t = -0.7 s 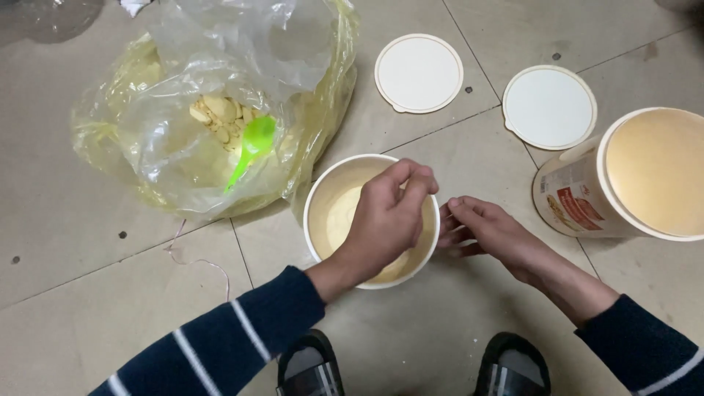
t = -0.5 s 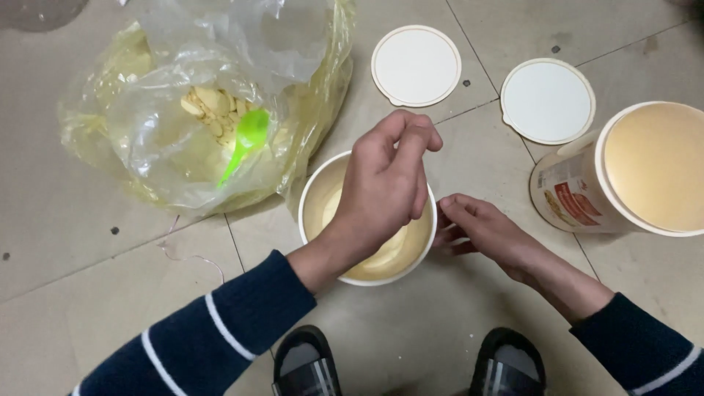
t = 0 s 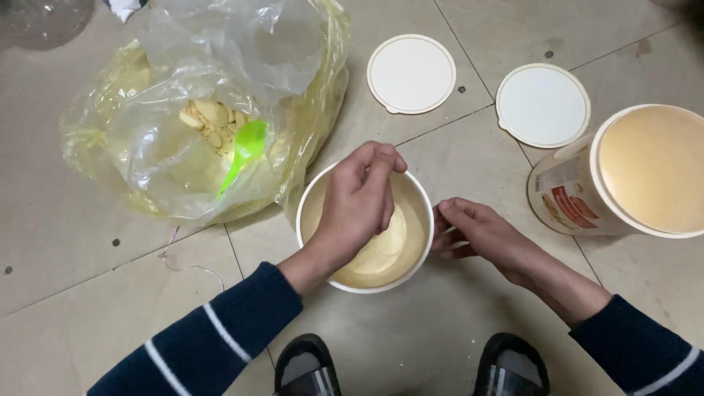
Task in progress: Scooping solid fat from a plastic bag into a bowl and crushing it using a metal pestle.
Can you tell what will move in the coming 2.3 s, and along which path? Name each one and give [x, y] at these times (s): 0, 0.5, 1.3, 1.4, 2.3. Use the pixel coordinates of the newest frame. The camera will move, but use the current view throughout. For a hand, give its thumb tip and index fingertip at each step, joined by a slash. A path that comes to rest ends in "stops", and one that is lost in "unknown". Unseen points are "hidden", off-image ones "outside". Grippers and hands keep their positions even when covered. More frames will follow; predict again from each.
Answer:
left hand: [384, 156]/[401, 171] [399, 178]/[412, 191] [426, 134]/[445, 149] [434, 150]/[451, 161] [365, 210]/[342, 197]
right hand: [445, 203]/[429, 224] [445, 199]/[430, 220] [441, 197]/[427, 220] [442, 196]/[428, 218] [427, 215]/[424, 220]

